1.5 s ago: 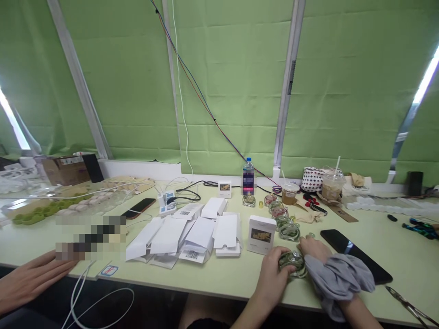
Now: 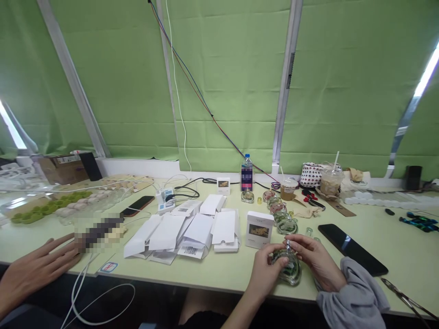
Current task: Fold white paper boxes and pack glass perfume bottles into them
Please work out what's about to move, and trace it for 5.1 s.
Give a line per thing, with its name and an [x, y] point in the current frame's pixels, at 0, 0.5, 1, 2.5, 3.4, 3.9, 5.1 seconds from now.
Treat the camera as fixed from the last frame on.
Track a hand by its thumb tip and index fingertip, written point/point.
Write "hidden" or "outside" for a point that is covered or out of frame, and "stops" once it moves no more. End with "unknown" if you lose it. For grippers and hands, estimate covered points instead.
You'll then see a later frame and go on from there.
left hand: [288, 259]/[287, 247] [287, 260]/[287, 247] [288, 260]/[286, 248] [285, 258]/[288, 242] [286, 263]/[281, 244] [288, 263]/[280, 244] [281, 257]/[277, 247]
right hand: [290, 242]/[285, 239] [289, 242]/[286, 241] [289, 243]/[284, 241] [313, 239]/[310, 235] [294, 242]/[287, 233] [293, 244]/[283, 237] [295, 262]/[282, 244]

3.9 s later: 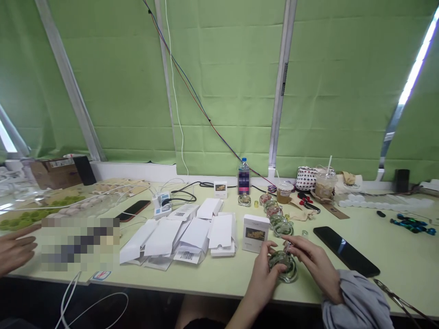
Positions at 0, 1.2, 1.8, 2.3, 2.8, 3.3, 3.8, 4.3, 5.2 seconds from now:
round green glass perfume bottle: [285, 266] [286, 267] [286, 270] [286, 283] [285, 297] [284, 263] [272, 262] [269, 263] [264, 255]
white box with yellow-brown picture: [255, 234] [255, 234] [261, 237] [263, 251] [256, 246] [276, 274] [271, 273] [271, 276] [268, 268]
left hand: [284, 266]/[276, 248] [278, 260]/[273, 251] [252, 240]/[251, 220] [241, 252]/[254, 242] [247, 249]/[245, 234] [252, 266]/[267, 254] [253, 265]/[264, 251] stops
right hand: [289, 247]/[280, 240] [291, 265]/[278, 247] [288, 258]/[278, 242] [289, 274]/[275, 252] [292, 295]/[273, 246] [301, 271]/[298, 258] [287, 271]/[275, 262] [285, 274]/[273, 267] [273, 256]/[271, 268]

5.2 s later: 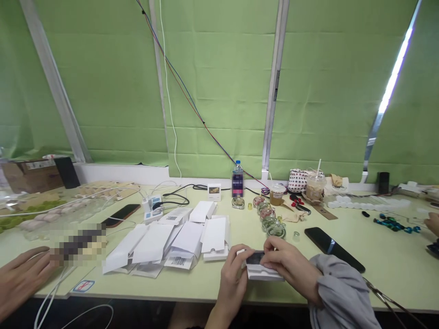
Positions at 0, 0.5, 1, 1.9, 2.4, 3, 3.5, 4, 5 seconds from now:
round green glass perfume bottle: [257, 259] [258, 257] [254, 256] [257, 244] hidden hidden hidden hidden hidden
white box with yellow-brown picture: [261, 271] [261, 264] [261, 265] [260, 252] [259, 253] [258, 254] [259, 254] [259, 255] [257, 249]
left hand: [243, 267]/[255, 254] [245, 266]/[246, 249] [246, 265]/[244, 248] [246, 258]/[254, 244] [248, 259]/[243, 240] [250, 262]/[245, 245] [250, 264]/[250, 251] [248, 265]/[247, 251] [247, 257]/[250, 243]
right hand: [265, 259]/[264, 271] [270, 250]/[266, 246] [260, 250]/[261, 242] [269, 226]/[263, 230] [266, 241]/[264, 241] [263, 243]/[255, 243] [261, 244]/[257, 249] [261, 242]/[256, 248] [258, 233]/[257, 243]

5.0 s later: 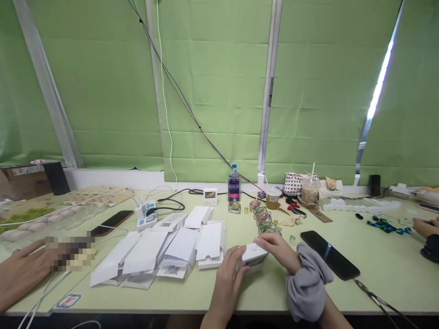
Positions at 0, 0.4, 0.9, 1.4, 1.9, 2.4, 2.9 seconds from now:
left hand: [243, 265]/[247, 249] [241, 257]/[247, 239] [241, 256]/[249, 238] [236, 265]/[237, 250] [240, 269]/[248, 259] [238, 283]/[246, 284] [228, 311]/[242, 299]
right hand: [255, 239]/[254, 250] [256, 229]/[253, 246] [246, 249]/[240, 231] [252, 246]/[246, 232] [259, 248]/[250, 238] [262, 248]/[247, 239] unknown

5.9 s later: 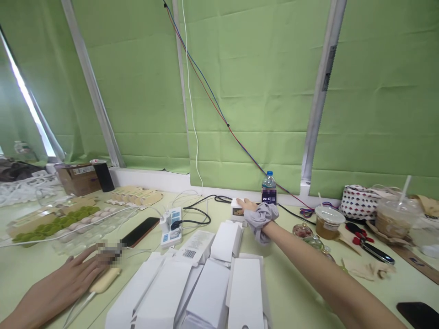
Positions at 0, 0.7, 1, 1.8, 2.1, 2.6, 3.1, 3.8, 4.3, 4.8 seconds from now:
white box with yellow-brown picture: [238, 211] [245, 229] stops
plain white folding paper insert: [246, 292] [246, 292] [246, 292] [250, 284] [252, 287] outside outside outside outside outside
flat white box with green picture: hidden hidden hidden hidden hidden [254, 322] [254, 322] outside outside outside
left hand: [165, 274]/[198, 272] outside outside/[250, 297] [265, 309]/[260, 276] [256, 312]/[261, 276] outside outside/[271, 328] outside outside outside
right hand: [238, 210]/[238, 205] [285, 271]/[296, 307] outside outside outside outside outside outside outside outside/[319, 313]

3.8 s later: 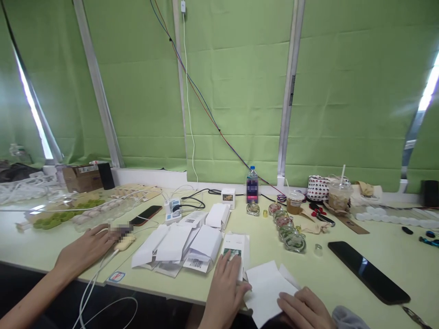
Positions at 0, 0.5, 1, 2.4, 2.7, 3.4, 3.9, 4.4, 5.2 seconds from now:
plain white folding paper insert: [270, 292] [267, 252] [253, 257] [250, 249] [250, 249] [234, 249] [238, 248] stops
flat white box with green picture: [235, 256] [240, 283] stops
left hand: [246, 280]/[242, 257] [233, 263]/[245, 250] [249, 253]/[245, 250] [240, 247]/[237, 229] [236, 248]/[234, 230] [235, 248]/[220, 227] [236, 248]/[226, 227] [247, 254]/[226, 227] [246, 255]/[225, 231]
right hand: [286, 312]/[278, 302] [286, 273]/[271, 260] [267, 246]/[263, 227] [265, 242]/[254, 229] [264, 243]/[253, 230] [244, 267]/[238, 239] [242, 270]/[238, 237] [246, 264]/[239, 237] [248, 273]/[245, 232]

